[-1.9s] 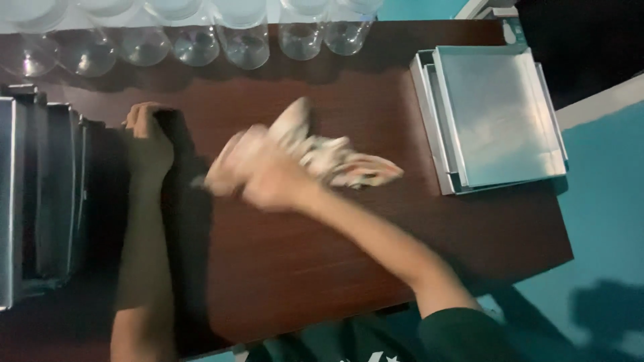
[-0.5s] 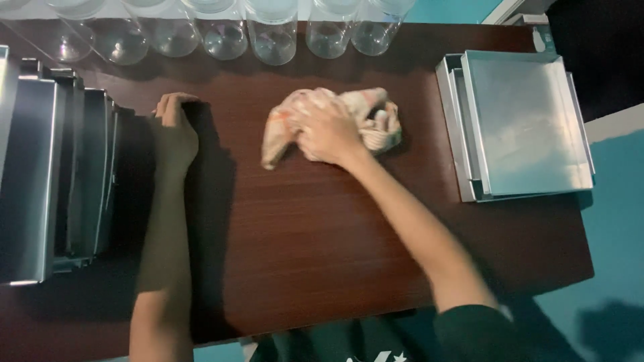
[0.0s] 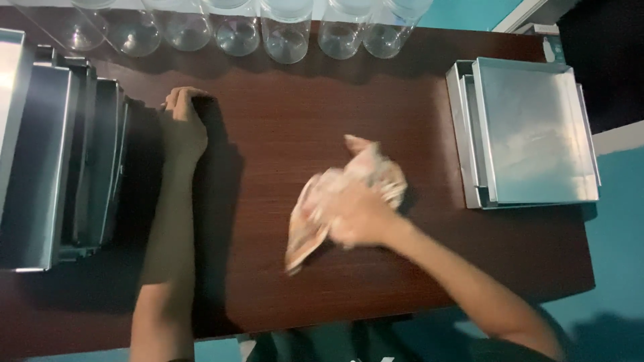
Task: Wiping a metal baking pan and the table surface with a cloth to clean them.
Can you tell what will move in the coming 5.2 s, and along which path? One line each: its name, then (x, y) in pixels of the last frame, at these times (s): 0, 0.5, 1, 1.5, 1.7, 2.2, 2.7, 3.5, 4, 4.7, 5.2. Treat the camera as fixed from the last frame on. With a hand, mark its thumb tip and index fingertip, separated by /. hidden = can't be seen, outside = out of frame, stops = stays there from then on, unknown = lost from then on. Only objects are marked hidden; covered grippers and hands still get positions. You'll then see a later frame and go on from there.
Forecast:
cream and orange checked cloth: (344, 196) (283, 155) (370, 156) (290, 228) (340, 220) (290, 167) (386, 152) (376, 217) (317, 195) (379, 220) (362, 120)
right hand: (322, 226)/(306, 206) (242, 187)/(239, 176) (339, 167)/(333, 138) (261, 280)/(238, 257) (318, 253)/(304, 225) (248, 196)/(236, 171) (363, 165)/(346, 143) (359, 240)/(338, 216) (282, 221)/(268, 193) (357, 243)/(343, 209) (316, 129)/(313, 101)

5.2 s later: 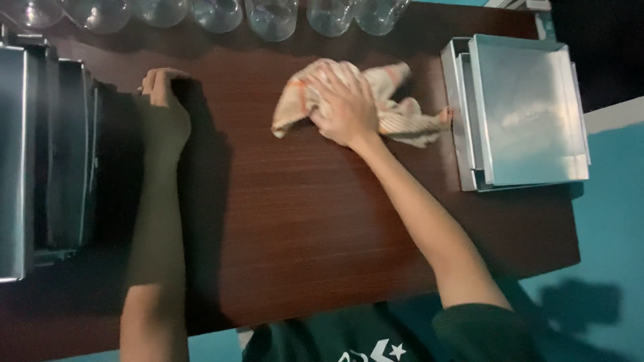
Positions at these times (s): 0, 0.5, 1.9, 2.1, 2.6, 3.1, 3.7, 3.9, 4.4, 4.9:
cream and orange checked cloth: (357, 101) (277, 209) (225, 142) (237, 185) (242, 159) (228, 236) (215, 191) (214, 189) (217, 191) (220, 189)
shallow metal baking pan: (527, 111) (527, 111) (527, 111) (527, 111) (527, 111) (527, 111) (527, 111) (527, 111) (530, 114) (564, 91)
left hand: (166, 90)/(185, 77) (172, 84)/(183, 79) (219, 122)/(212, 96) (232, 170)/(217, 137) (241, 140)/(233, 118) (211, 234)/(201, 200) (188, 174)/(182, 155) stops
right hand: (310, 111)/(305, 81) (243, 264)/(222, 227) (393, 163)/(403, 143) (393, 162)/(402, 144) (393, 164)/(401, 146) (392, 165)/(399, 146) (540, 155)/(537, 160) (600, 160)/(563, 190) (566, 178)/(549, 191) (604, 173)/(603, 186)

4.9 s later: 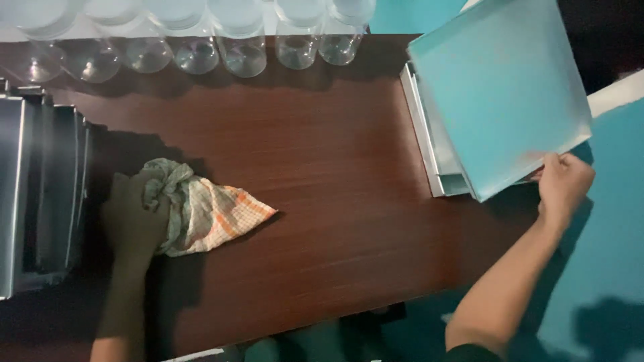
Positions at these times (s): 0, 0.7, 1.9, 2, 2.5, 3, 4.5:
cream and orange checked cloth: (196, 209) (174, 201) (195, 128) (195, 128) (222, 117) (216, 118) (265, 121)
shallow metal baking pan: (503, 96) (339, 181) (307, 229) (307, 229) (283, 224) (294, 220) (288, 219)
left hand: (161, 197)/(157, 176) (156, 199)/(148, 176) (205, 178)/(176, 175) (225, 197)/(206, 194) (213, 173)/(211, 162) (221, 173)/(216, 166) (215, 164)/(219, 162)
right hand: (552, 166)/(552, 178) (411, 164)/(422, 177) (309, 160)/(302, 141) (272, 158)/(246, 145) (271, 128)/(263, 115) (224, 166)/(225, 147) (229, 162)/(225, 148)

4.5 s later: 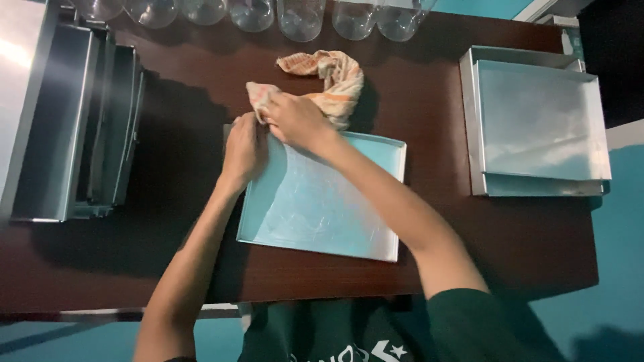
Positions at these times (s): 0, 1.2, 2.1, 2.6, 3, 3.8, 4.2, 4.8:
cream and orange checked cloth: (317, 90) (318, 93) (385, 104) (375, 98) (373, 92) (352, 85) (387, 90) (365, 85)
shallow metal baking pan: (324, 193) (323, 194) (322, 190) (323, 199) (317, 181) (322, 183) stops
left hand: (261, 127)/(264, 125) (261, 126)/(260, 109) (262, 132)/(264, 122) (280, 145)/(280, 139) (298, 117)/(293, 99) (287, 109)/(289, 98) (286, 107)/(289, 97) (287, 101)/(291, 95)
right hand: (274, 127)/(272, 112) (264, 127)/(265, 114) (388, 145)/(400, 140) (379, 114)/(377, 93) (355, 98)/(357, 84) (304, 95)/(316, 100) (383, 127)/(399, 134) (311, 103)/(323, 104)

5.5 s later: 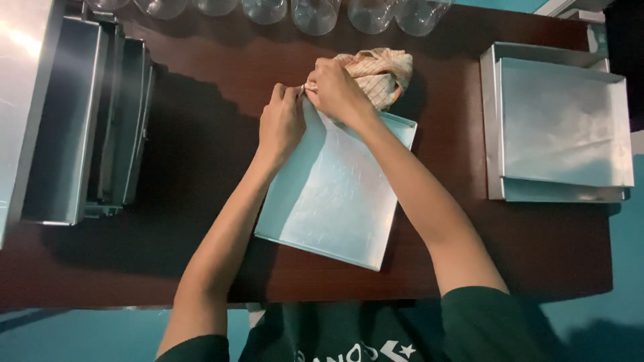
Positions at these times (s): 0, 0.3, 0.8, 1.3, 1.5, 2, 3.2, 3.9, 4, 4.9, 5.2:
cream and orange checked cloth: (366, 78) (374, 78) (423, 95) (396, 91) (414, 94) (417, 94) (421, 99) (405, 97) (422, 102) (423, 106) (411, 100)
shallow metal baking pan: (335, 181) (336, 179) (332, 176) (329, 176) (329, 173) (328, 173) (326, 174) (326, 174) (325, 172) (345, 168) (348, 185)
left hand: (302, 95)/(300, 91) (302, 96)/(301, 91) (297, 98)/(299, 92) (294, 96)/(296, 91) (292, 95)/(294, 90) (295, 93)/(295, 86) (292, 97)/(294, 89) (291, 97)/(293, 91) (291, 97)/(293, 90) (305, 109)/(303, 93) (320, 118)/(304, 104)
right hand: (309, 86)/(316, 93) (320, 91)/(326, 98) (407, 117)/(426, 128) (353, 105)/(354, 102) (388, 112)/(389, 112) (383, 110)/(385, 109) (378, 117)/(389, 113) (374, 108)/(379, 104) (395, 118)/(405, 117) (391, 115)/(393, 113) (360, 103)/(364, 92)

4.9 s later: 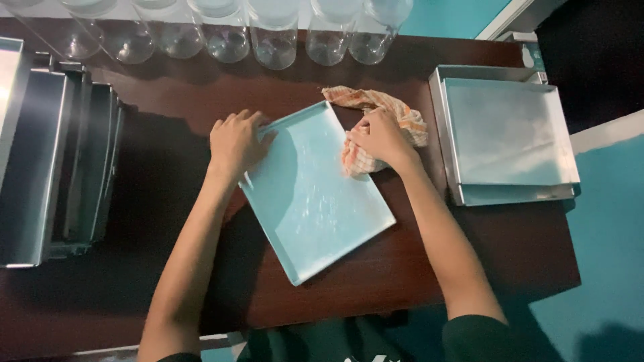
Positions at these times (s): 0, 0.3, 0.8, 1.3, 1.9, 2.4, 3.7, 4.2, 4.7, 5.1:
cream and orange checked cloth: (380, 126) (367, 122) (345, 121) (346, 119) (343, 119) (373, 117) (366, 113) (406, 109) (333, 112) (350, 110)
shallow metal baking pan: (314, 189) (318, 205) (325, 209) (331, 207) (336, 200) (334, 198) (325, 191) stops
left hand: (271, 137)/(268, 123) (285, 144)/(270, 132) (273, 142)/(266, 129) (279, 149)/(268, 130) (275, 148)/(270, 131) (276, 147)/(270, 128) (263, 140)/(265, 122) (260, 136)/(266, 121) (266, 140)/(253, 108) (260, 139)/(256, 116)
right hand: (353, 136)/(354, 134) (321, 128)/(324, 118) (281, 138)/(278, 130) (285, 141)/(283, 126) (282, 136)/(270, 110) (340, 145)/(335, 122) (314, 142)/(311, 125) (433, 97)/(416, 88) (277, 137)/(271, 125) (314, 134)/(315, 129)

